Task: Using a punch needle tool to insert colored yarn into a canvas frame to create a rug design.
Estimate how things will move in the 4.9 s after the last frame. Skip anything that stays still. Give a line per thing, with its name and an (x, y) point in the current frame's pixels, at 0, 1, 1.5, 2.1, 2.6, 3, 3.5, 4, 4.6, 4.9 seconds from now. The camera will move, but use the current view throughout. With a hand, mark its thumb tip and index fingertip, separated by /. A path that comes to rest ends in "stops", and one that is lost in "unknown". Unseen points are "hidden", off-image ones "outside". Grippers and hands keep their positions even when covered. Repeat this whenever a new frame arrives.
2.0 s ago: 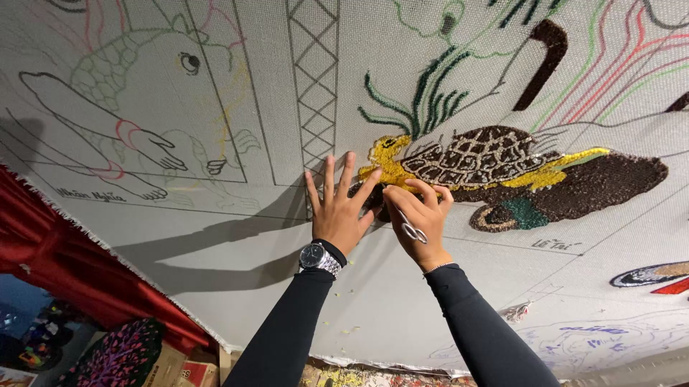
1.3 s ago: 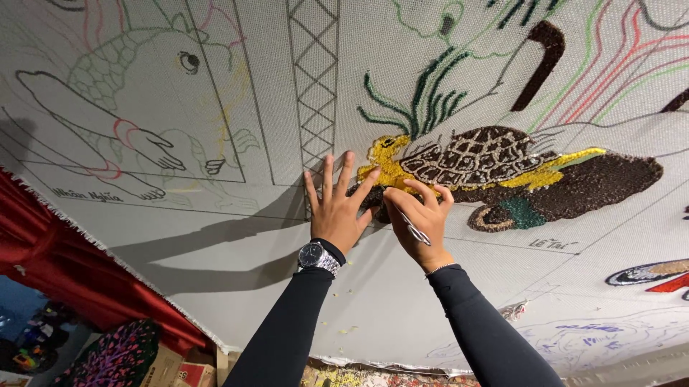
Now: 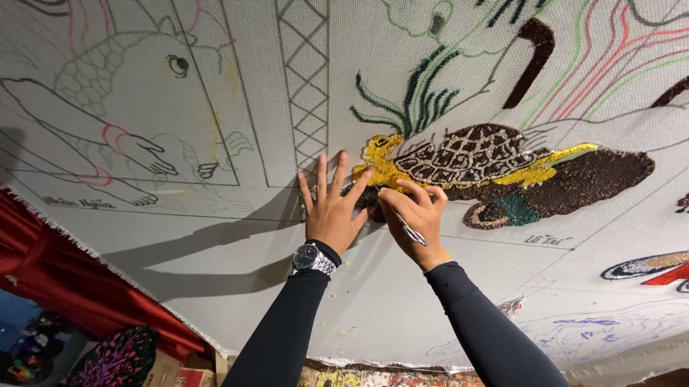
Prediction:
small silver scissors: (407, 227) (393, 215) (407, 225) (408, 224) (401, 221) (408, 231) (405, 227) (395, 222) (404, 229) (402, 227)

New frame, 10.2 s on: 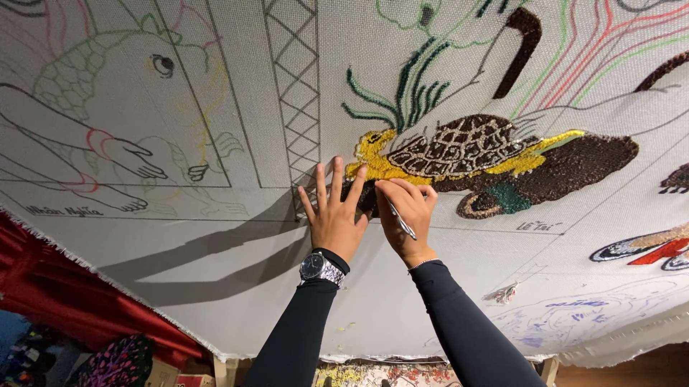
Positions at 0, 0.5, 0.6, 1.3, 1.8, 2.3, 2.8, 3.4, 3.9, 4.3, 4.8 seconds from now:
small silver scissors: (399, 219) (402, 221) (405, 225) (395, 221) (398, 218) (408, 226) (399, 218) (422, 232) (436, 217) (455, 210) (457, 224)
left hand: (366, 217)/(365, 167) (363, 216)/(365, 167) (363, 219)/(365, 167) (362, 219)/(365, 168) (364, 217)/(366, 167) (363, 223)/(365, 173) (365, 222)/(364, 173) (368, 215)/(352, 175) (398, 234)/(395, 229) (415, 229)/(410, 227) (414, 211)/(409, 209)
right hand: (378, 191)/(379, 184) (379, 193)/(381, 186) (379, 195)/(381, 190) (375, 193)/(374, 184) (376, 191)/(376, 183) (381, 198)/(382, 192) (377, 194)/(379, 186) (392, 209)/(388, 201) (488, 182)/(455, 189) (475, 176)/(452, 173) (427, 220)/(423, 210)

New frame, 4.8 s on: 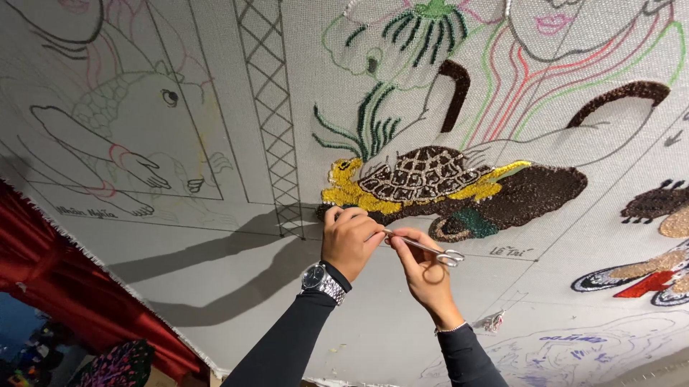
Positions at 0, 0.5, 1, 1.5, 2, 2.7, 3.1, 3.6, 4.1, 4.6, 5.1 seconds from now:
small silver scissors: (424, 248) (420, 243) (415, 238) (404, 231) (409, 236) (409, 233) (410, 234) (414, 238) (411, 237) (412, 243) (404, 243)
left hand: (384, 233)/(380, 231) (374, 223)/(376, 181) (374, 222)/(377, 178) (373, 221)/(380, 180) (371, 225)/(379, 181) stops
right hand: (397, 243)/(396, 234) (394, 217)/(398, 211) (391, 211)/(392, 206) (386, 204)/(388, 197) (387, 209)/(390, 203) (388, 204)/(390, 200) (388, 206)/(390, 202) (390, 207)/(391, 203) (390, 207)/(391, 203) (391, 211)/(392, 207) (384, 212)/(386, 209)

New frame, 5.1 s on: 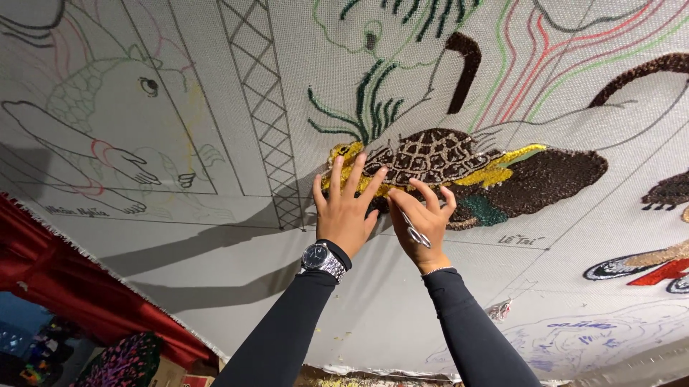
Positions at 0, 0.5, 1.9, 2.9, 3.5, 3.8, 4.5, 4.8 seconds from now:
small silver scissors: (412, 229) (418, 235) (399, 230) (413, 232) (405, 219) (407, 229) (416, 239) (425, 234)
left hand: (375, 212)/(385, 168) (369, 212)/(377, 170) (368, 213)/(377, 171) (367, 214)/(376, 172) (367, 214)/(376, 172) (364, 215)/(369, 169) (340, 197)/(321, 173) (329, 185)/(315, 172)

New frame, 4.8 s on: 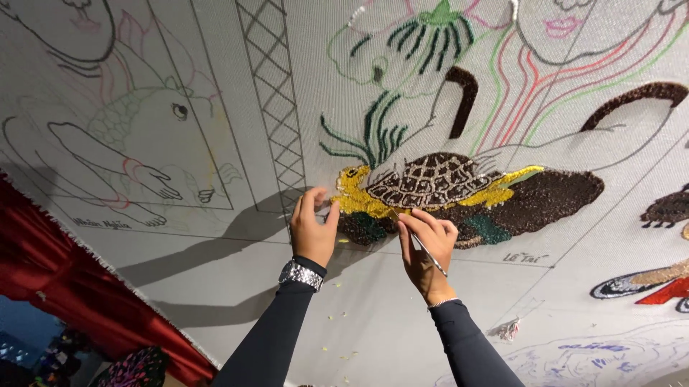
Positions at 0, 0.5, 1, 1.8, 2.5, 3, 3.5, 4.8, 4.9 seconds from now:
small silver scissors: (427, 253) (430, 254) (441, 255) (457, 262) (482, 276) (471, 257) (464, 243) (471, 250) (471, 248)
left hand: (335, 204)/(322, 192) (341, 190)/(325, 190) (342, 193)/(324, 192) (386, 221)/(371, 173) (401, 243)/(404, 200) (409, 246)/(414, 201) (418, 240)/(425, 196) stops
right hand: (400, 223)/(403, 218) (400, 223)/(403, 216) (410, 224)/(412, 216) (427, 229)/(429, 222) (456, 240)/(456, 235) (447, 225)/(448, 219) (442, 212)/(445, 206) stops

